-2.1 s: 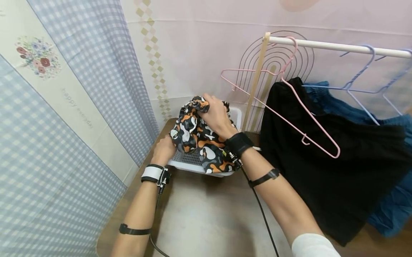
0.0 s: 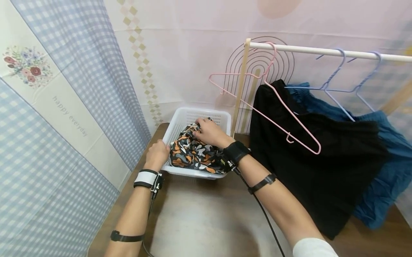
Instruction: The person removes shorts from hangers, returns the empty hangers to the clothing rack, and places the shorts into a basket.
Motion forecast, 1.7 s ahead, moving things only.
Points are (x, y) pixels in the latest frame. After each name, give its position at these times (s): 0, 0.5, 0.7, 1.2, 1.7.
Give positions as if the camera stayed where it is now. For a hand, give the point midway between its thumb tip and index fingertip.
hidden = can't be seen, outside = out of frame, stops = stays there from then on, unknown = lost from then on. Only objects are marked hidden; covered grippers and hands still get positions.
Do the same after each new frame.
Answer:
orange camouflage shorts: (196, 150) (201, 148) (206, 149) stops
left hand: (167, 147) (166, 146) (166, 146) (167, 143) (193, 131)
right hand: (196, 128) (208, 134) (220, 141) (244, 160) (259, 172)

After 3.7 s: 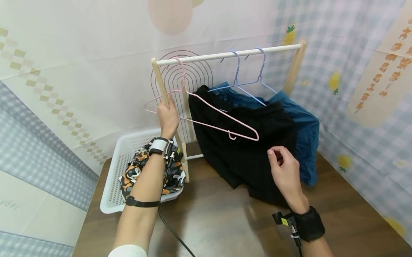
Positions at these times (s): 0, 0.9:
right hand: (271, 151) (279, 116)

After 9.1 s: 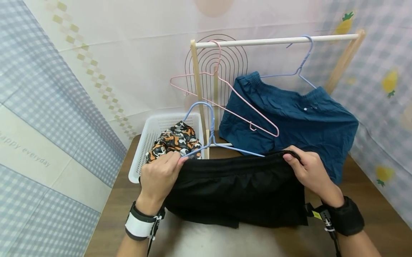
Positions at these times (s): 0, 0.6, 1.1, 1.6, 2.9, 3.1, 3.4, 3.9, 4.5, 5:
black shorts: (235, 190) (233, 191) (232, 191) (231, 191) (228, 194) (227, 195) (226, 196) (226, 198) (226, 201) (225, 202)
blue wire hanger: (213, 146) (210, 146) (208, 145) (206, 146) (201, 139) (203, 139) (205, 141) (207, 141) (210, 144) (212, 148)
left hand: (182, 162) (178, 163) (177, 163) (176, 163) (173, 158) (173, 158) (175, 158) (178, 158) (180, 160) (182, 163)
right hand: (284, 157) (290, 159) (290, 157) (294, 160) (288, 171) (285, 172) (278, 173) (262, 177) (268, 172) (291, 155)

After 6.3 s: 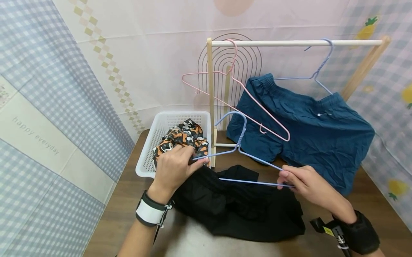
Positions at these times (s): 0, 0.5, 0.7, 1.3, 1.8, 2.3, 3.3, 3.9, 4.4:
blue wire hanger: (238, 151) (244, 152) (247, 152) (250, 152) (258, 148) (265, 143) (266, 142) (271, 140) (273, 140)
left hand: (201, 161) (193, 164) (189, 165) (180, 164) (170, 161) (182, 176) (188, 173) (188, 161) (190, 140)
right hand: (282, 177) (288, 177) (290, 176) (295, 176) (298, 174) (301, 173) (300, 171) (305, 172) (306, 173)

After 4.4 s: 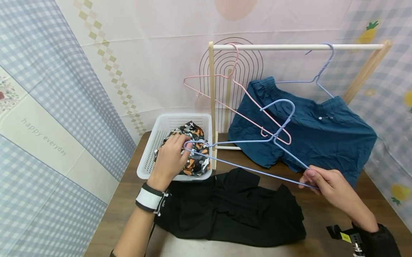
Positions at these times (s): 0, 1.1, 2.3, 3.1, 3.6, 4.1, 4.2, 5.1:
blue wire hanger: (274, 143) (277, 141) (287, 141) (307, 144) (341, 136) (363, 117) (365, 113) (300, 83)
left hand: (191, 142) (210, 107) (217, 100) stops
right hand: (307, 176) (312, 177) (321, 180) (345, 190) (370, 191) (383, 177) (382, 174) (330, 129)

